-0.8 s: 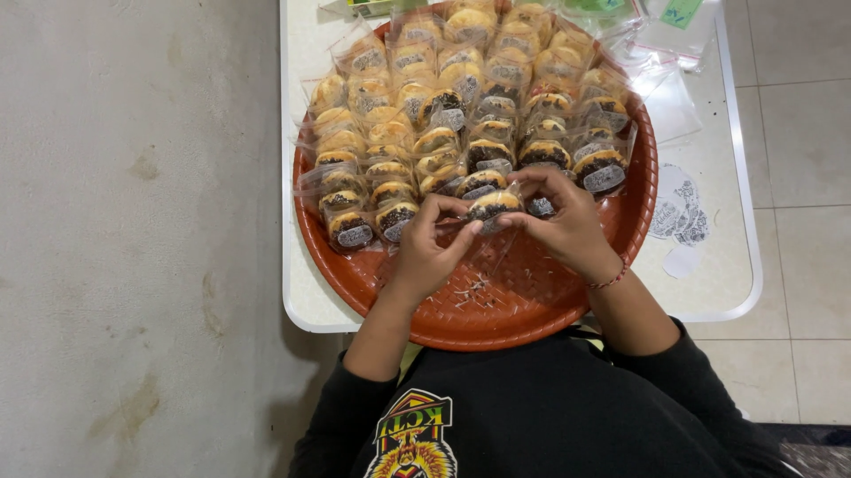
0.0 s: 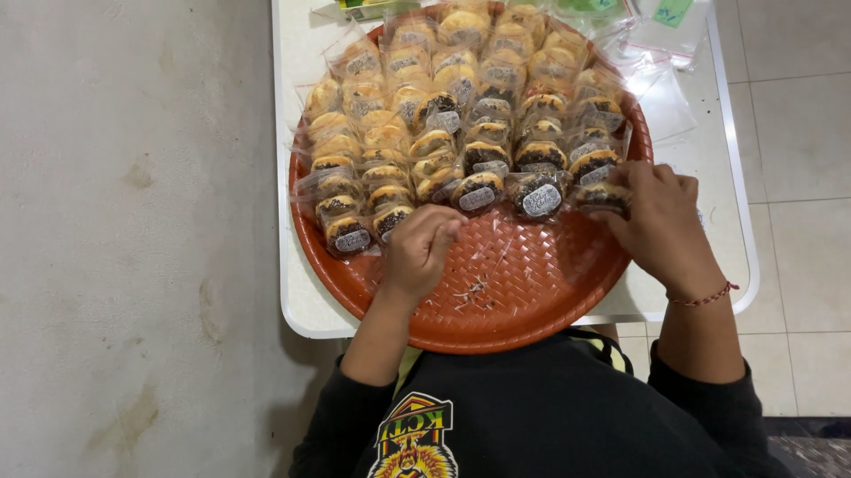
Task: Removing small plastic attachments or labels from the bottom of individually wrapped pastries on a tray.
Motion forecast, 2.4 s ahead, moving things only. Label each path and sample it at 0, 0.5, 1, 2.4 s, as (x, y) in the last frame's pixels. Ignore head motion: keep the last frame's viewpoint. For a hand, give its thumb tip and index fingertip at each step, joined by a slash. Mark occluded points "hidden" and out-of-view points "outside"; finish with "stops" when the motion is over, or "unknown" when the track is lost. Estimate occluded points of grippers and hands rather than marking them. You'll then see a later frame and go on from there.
left hand: (456, 223)/(463, 233) (486, 242)/(473, 244) (487, 258)/(494, 225) (453, 226)/(453, 235)
right hand: (592, 213)/(611, 184) (586, 217)/(604, 178) (527, 229)/(524, 213) (533, 268)/(533, 260)

